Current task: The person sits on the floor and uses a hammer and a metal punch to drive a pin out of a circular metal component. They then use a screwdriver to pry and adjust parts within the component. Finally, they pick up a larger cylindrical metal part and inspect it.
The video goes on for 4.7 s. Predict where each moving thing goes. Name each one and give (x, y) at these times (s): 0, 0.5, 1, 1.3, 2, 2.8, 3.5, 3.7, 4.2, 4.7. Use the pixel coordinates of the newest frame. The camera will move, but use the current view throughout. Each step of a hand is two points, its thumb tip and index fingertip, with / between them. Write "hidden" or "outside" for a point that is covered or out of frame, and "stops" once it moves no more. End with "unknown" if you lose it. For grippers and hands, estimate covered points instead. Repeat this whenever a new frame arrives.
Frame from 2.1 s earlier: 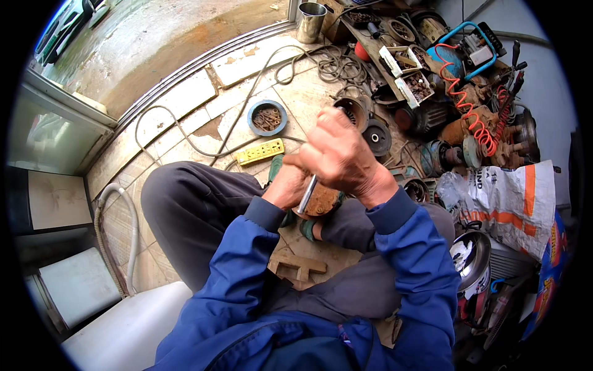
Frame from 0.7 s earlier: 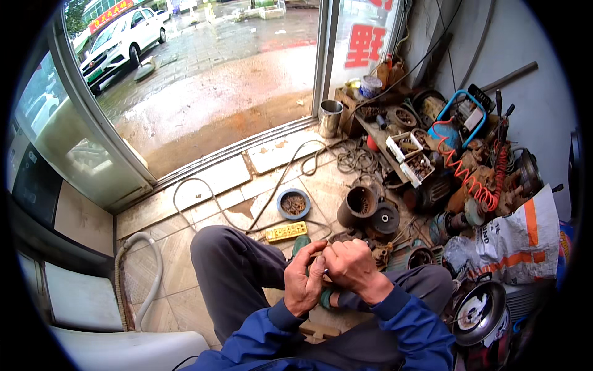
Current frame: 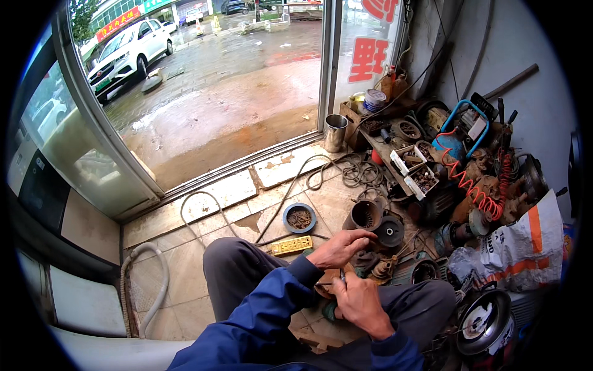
steel T-handle socket wrench: (342, 275) (341, 255) (327, 281) (326, 277) hidden hidden (326, 272) (323, 273) stops
left hand: (368, 239)/(375, 237) (350, 284)/(333, 253) (327, 220)/(329, 212) (339, 232)/(342, 222) (328, 285)/(313, 256) (331, 274)/(323, 250) (318, 242)/(321, 229) (318, 236)/(321, 223) (325, 223)/(327, 210) (328, 221)/(329, 206)
right hand: (333, 278)/(342, 287) (329, 263)/(336, 246) (319, 293)/(336, 300) (318, 282)/(319, 286) (313, 278)/(321, 263) (322, 270)/(332, 269) (321, 277)/(339, 266) (319, 277)/(338, 267) (318, 274)/(338, 275) (318, 272)/(336, 276)

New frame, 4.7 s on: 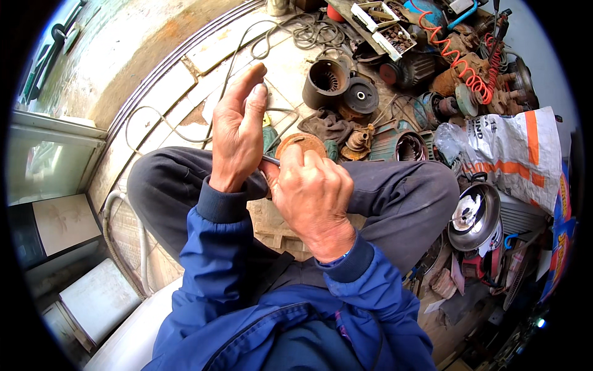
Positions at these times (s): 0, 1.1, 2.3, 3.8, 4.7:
steel T-handle socket wrench: (271, 160) (280, 154) (266, 174) (272, 153) (252, 138)
left hand: (261, 87)/(262, 67) (270, 95)/(286, 84) (253, 121)/(280, 112) (252, 140)/(274, 118) (233, 135)/(248, 109)
right hand: (269, 166)/(293, 168) (277, 167)/(291, 165) (270, 178)/(287, 179) (287, 152)/(292, 147) (261, 128)/(270, 127)

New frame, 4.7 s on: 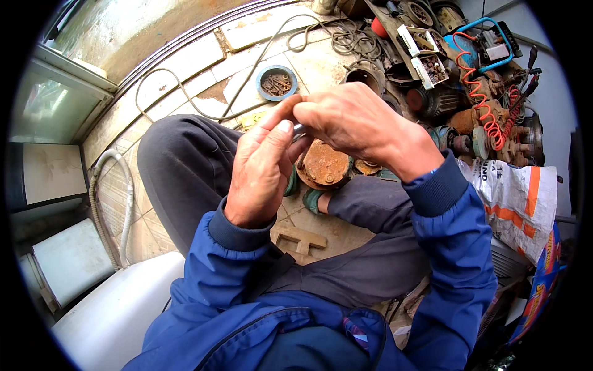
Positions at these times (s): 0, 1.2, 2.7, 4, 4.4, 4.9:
steel T-handle socket wrench: (300, 131) (317, 175) (315, 170) (351, 135) (337, 136) (365, 109)
left hand: (287, 122)/(302, 99) (308, 139)/(318, 120) (292, 143)/(306, 112) (274, 132)/(278, 115) (293, 121)/(296, 102) (362, 84)/(359, 75)
right hand: (311, 122)/(319, 124) (309, 184)/(329, 169) (318, 149)/(341, 153) (345, 124)/(362, 111) (332, 113)/(348, 113) (344, 98)/(354, 105)

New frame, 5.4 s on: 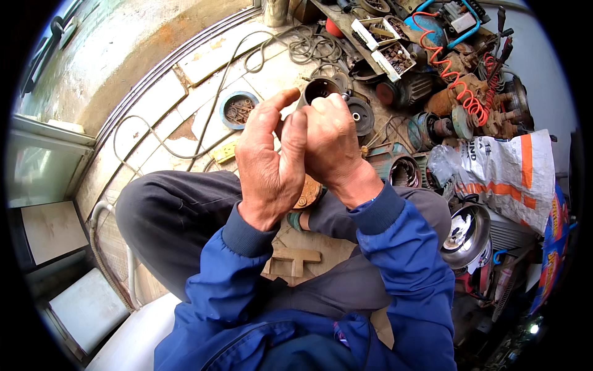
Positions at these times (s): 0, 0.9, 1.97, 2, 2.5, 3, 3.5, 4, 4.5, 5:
steel T-handle socket wrench: (309, 139) (337, 162) (333, 171) (333, 171) (342, 167) (331, 174) (337, 173) (332, 176) (338, 166) (319, 214)
left hand: (296, 115)/(290, 95) (307, 161)/(313, 147) (308, 161)/(310, 145) (308, 161)/(310, 145) (318, 167)/(324, 152) (344, 137)/(348, 127) (352, 122)/(357, 114) (349, 119)/(353, 107) (336, 139)/(344, 120) (290, 204)/(288, 182)
right hand: (287, 127)/(297, 134) (346, 140)/(371, 152) (342, 151)/(365, 161) (342, 151)/(365, 161) (354, 148)/(375, 166) (337, 176)/(356, 170) (351, 173)/(362, 177) (353, 173)/(359, 180) (360, 163)/(376, 176) (322, 212)/(343, 222)

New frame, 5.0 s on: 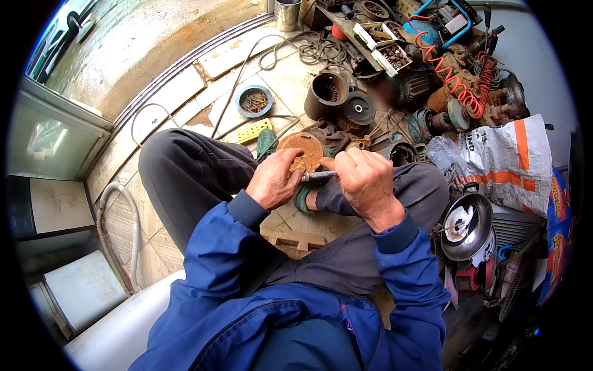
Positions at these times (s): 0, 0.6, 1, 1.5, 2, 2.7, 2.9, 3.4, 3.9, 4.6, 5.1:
steel T-handle socket wrench: (324, 174) (312, 175) (308, 176) (303, 178) (298, 179) (437, 152) (443, 174) (378, 219) (329, 246) stops
left hand: (298, 167)/(297, 149) (304, 142)/(316, 128) (332, 138)/(331, 129) (332, 129)/(331, 120) (417, 246)/(421, 228) (313, 244)/(314, 231) (311, 242)/(311, 227) (286, 169)/(275, 143) (272, 160)/(264, 130) (270, 160)/(260, 130) (270, 165)/(259, 133)
right hand: (326, 162)/(345, 170) (301, 183)/(322, 167) (320, 170)/(324, 160) (321, 167)/(328, 158) (304, 174)/(321, 179) (500, 152)/(492, 166) (478, 196)/(468, 208) (373, 252)/(366, 257) (322, 277)/(316, 282) (391, 246)/(391, 252) (397, 242)/(397, 245)

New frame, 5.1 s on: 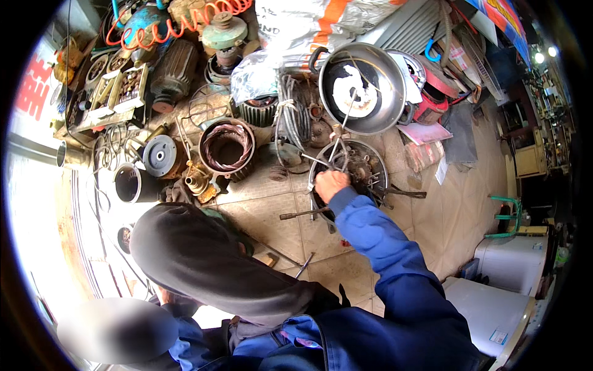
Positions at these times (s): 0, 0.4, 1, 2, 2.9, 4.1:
wooden-handled hammer: (358, 178) (362, 174) (362, 183) (352, 141) (181, 229) (192, 254)
left hand: (176, 268)/(149, 258) (179, 272)/(152, 264) (181, 272)/(152, 265) (185, 256)/(148, 253) (196, 256)/(158, 256) (195, 257)/(159, 256)
right hand: (321, 185)/(325, 185) (376, 192)/(375, 183) (358, 194)/(360, 197) (340, 214)/(321, 184) (181, 254)/(192, 247) (197, 276)/(202, 264)

